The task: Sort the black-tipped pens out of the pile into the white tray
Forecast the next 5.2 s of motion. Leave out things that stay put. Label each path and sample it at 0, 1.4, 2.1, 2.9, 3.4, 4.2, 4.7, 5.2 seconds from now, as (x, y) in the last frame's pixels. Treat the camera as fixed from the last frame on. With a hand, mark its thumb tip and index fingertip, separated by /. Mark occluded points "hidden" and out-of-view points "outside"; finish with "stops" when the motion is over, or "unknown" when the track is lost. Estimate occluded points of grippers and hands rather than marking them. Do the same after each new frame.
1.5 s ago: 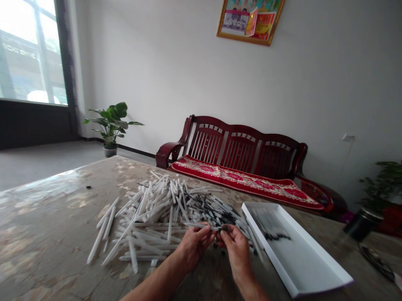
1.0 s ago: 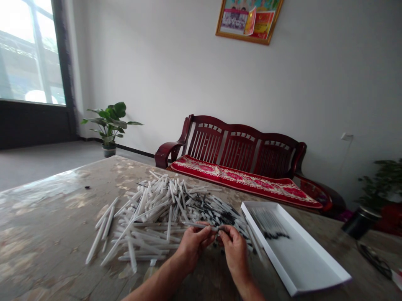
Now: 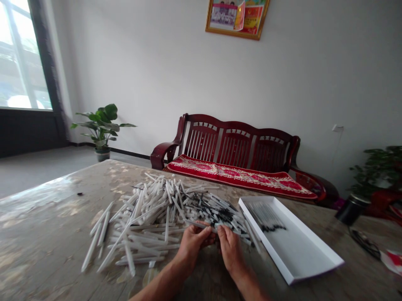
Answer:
translucent white pen: (204, 227) (203, 227) (199, 219) (213, 232) (220, 232) (223, 226) (275, 207) (275, 208)
left hand: (213, 226)/(209, 228) (214, 229)/(209, 229) (206, 220)/(205, 227) (209, 234)/(212, 236) (209, 237)/(213, 237) (212, 236)/(214, 232) (210, 237)/(213, 235) (203, 232)/(207, 230)
right hand: (219, 226)/(217, 238) (218, 227)/(216, 241) (241, 232)/(235, 230) (236, 230)/(232, 226) (228, 228)/(228, 227) (222, 226)/(220, 227) (271, 201)/(268, 206) (273, 210)/(272, 213)

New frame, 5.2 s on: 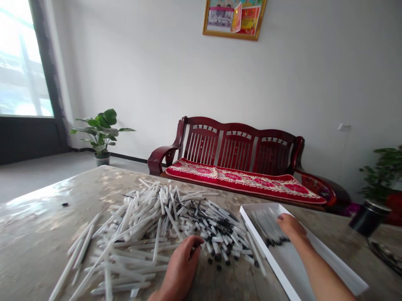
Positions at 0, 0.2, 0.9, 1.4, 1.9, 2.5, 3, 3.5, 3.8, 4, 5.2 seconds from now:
translucent white pen: hidden hidden hidden hidden (184, 225) (185, 230) (181, 228) (186, 232) (188, 235) (190, 237) (194, 237)
left hand: (198, 249)/(203, 245) (196, 250)/(203, 247) (197, 254)/(206, 251) (193, 242)/(199, 222) (195, 232)/(197, 234) (190, 225)/(189, 227) (188, 226)/(187, 227) (195, 228)/(193, 231) (197, 230)/(194, 235) (202, 236)/(198, 238) (199, 237)/(198, 236)
right hand: (279, 219)/(278, 223) (274, 214)/(271, 213) (226, 212)/(223, 212) (217, 227)/(215, 232) (232, 227)/(229, 227) (232, 226)/(229, 227) (221, 242)/(216, 242) (221, 244)/(214, 244) (224, 247)/(216, 247) (222, 247)/(216, 248) (216, 244)/(215, 238)

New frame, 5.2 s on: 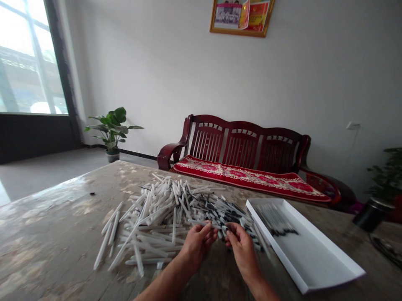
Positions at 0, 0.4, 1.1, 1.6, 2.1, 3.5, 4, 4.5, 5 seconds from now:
translucent white pen: (206, 224) (208, 225) (210, 226) (212, 228) (214, 228) (214, 227) (214, 228) (210, 216) (216, 226)
left hand: (210, 224)/(209, 223) (211, 224)/(210, 224) (216, 226)/(212, 226) (219, 228)/(214, 228) (220, 228)/(215, 228) (220, 227)/(215, 228) (221, 228)/(216, 230) (213, 225)/(215, 230) (213, 229)/(216, 232)
right hand: (226, 230)/(225, 225) (225, 230)/(224, 228) (225, 234)/(225, 226) (229, 235)/(224, 230) (230, 235)/(225, 226) (225, 229)/(225, 241) (226, 225)/(223, 245) (244, 225)/(243, 225) (240, 225)/(236, 221)

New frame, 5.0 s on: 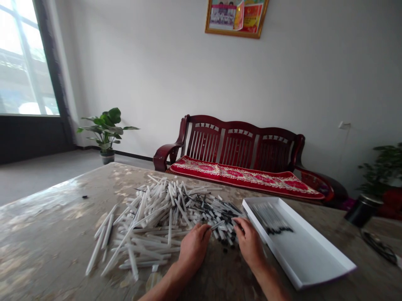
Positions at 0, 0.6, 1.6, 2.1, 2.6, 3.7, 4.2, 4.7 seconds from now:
translucent white pen: (212, 227) (216, 229) (220, 221) (241, 218) (287, 213) hidden hidden hidden
left hand: (209, 230)/(213, 232) (211, 234)/(215, 231) (212, 230)/(217, 226) (217, 239)/(222, 235) (218, 246)/(224, 247) (216, 245)/(222, 245) (216, 243)/(223, 243) (202, 237)/(210, 245)
right hand: (237, 225)/(232, 221) (235, 226)/(228, 223) (229, 226)/(226, 220) (244, 210)/(239, 212) (282, 209)/(280, 210) (275, 231)/(269, 222) (263, 233)/(255, 225) unknown

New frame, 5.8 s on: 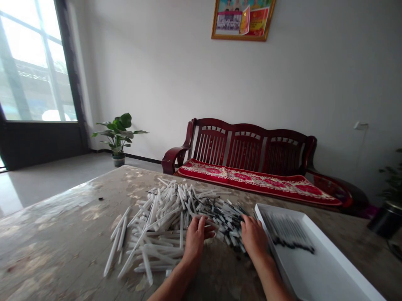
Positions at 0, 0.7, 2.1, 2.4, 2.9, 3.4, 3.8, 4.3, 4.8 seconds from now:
translucent white pen: (201, 217) (201, 214) (207, 220) (205, 220) (203, 218) (207, 218) (208, 219) (209, 220) (211, 220)
left hand: (207, 216)/(207, 220) (204, 211)/(201, 213) (218, 221)/(212, 222) (213, 219)/(209, 221) (208, 217)/(205, 218) (210, 216)/(207, 219) (212, 217)/(208, 219) (214, 217)/(210, 220) (215, 219)/(211, 221)
right hand: (244, 222)/(240, 218) (237, 220)/(234, 220) (230, 220)/(228, 211) (232, 217)/(230, 215) (228, 248)/(224, 249) (225, 220)/(228, 220) (225, 220)/(228, 220) (225, 220)/(226, 220) (228, 221)/(225, 228)

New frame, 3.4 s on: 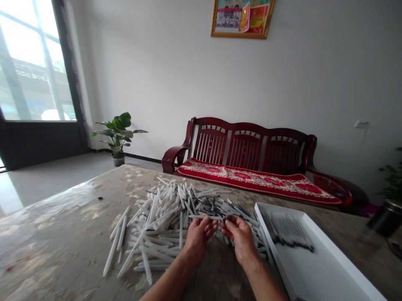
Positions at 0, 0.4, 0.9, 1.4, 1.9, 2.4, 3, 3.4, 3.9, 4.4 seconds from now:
translucent white pen: (207, 217) (207, 218) (209, 219) (211, 220) (212, 220) (212, 222) (213, 222) (220, 225) (218, 248) (208, 220)
left hand: (210, 215)/(206, 218) (211, 216)/(207, 218) (213, 216)/(209, 219) (215, 218)/(211, 220) (216, 219)/(211, 221) (216, 219)/(212, 221) (218, 220)/(214, 223) (217, 218)/(222, 232) (228, 236)/(226, 248) (214, 215)/(209, 219)
right hand: (225, 220)/(227, 219) (225, 219)/(227, 219) (224, 219)/(225, 219) (227, 220)/(224, 227) (227, 220)/(225, 229) (227, 220)/(225, 231) (229, 216)/(228, 234) (232, 215)/(234, 237) (229, 217)/(234, 236) (227, 234)/(224, 232)

